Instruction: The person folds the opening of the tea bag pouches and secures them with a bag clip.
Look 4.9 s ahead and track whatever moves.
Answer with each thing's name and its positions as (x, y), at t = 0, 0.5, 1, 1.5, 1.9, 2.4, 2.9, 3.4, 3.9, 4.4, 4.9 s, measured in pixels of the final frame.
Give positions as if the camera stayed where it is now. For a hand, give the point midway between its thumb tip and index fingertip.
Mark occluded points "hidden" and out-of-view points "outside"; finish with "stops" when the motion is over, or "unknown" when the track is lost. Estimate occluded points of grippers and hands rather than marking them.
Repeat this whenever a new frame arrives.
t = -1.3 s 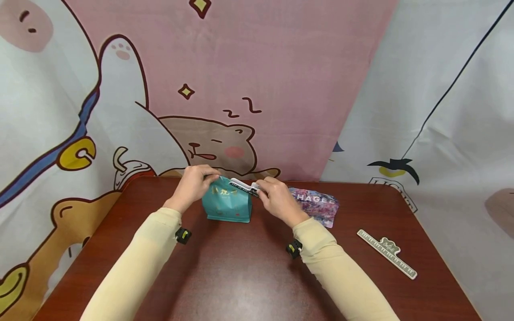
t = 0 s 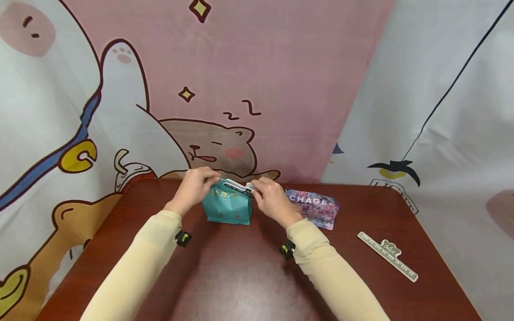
left hand: (226, 179) (220, 177) (220, 178) (220, 178) (220, 177) (219, 178) stops
right hand: (256, 187) (255, 187) (253, 187) (250, 184) (248, 183) (248, 184) (247, 183) (246, 183) stops

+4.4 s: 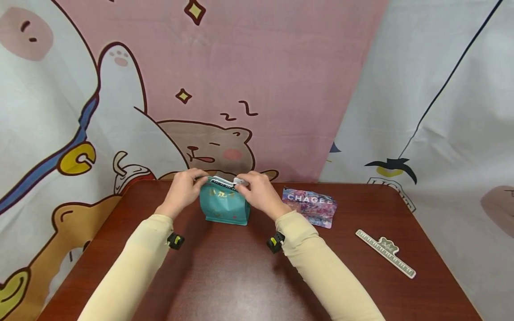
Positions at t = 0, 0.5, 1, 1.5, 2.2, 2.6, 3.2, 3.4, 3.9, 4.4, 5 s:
left hand: (214, 178) (213, 179) (213, 179) (213, 179) (213, 179) (213, 179) (214, 177) (215, 176) (220, 178) (232, 182) (248, 188)
right hand: (241, 182) (240, 183) (239, 182) (238, 180) (237, 179) (239, 178) (248, 182) (252, 183) (261, 186) (277, 193) (295, 197)

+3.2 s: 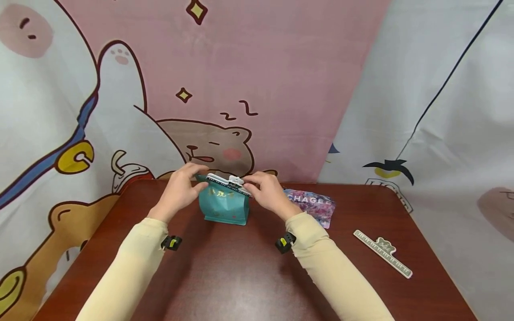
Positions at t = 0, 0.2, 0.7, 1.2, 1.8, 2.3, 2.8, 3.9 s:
pink and purple CHAGEE tea pouch: (309, 208) (309, 208) (309, 208) (309, 208) (309, 208) (309, 208) (313, 209) (321, 207)
left hand: (213, 177) (214, 176) (220, 178) (232, 182) (247, 188) (260, 192) (274, 196) (294, 200)
right hand: (248, 182) (252, 183) (261, 187) (276, 193) (294, 198) (309, 202) (320, 203) (337, 203)

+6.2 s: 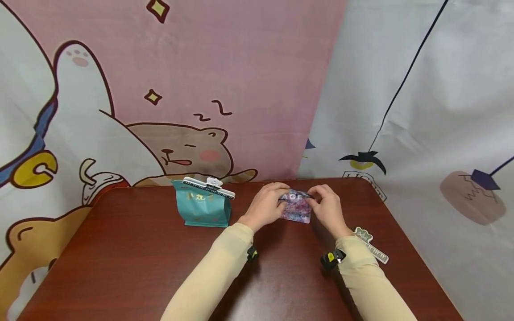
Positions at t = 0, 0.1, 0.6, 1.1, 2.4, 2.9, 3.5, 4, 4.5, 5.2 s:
left hand: (295, 197) (294, 198) (296, 194) (300, 192) (304, 194) (304, 195) (303, 196) (302, 195) (301, 193) (296, 195)

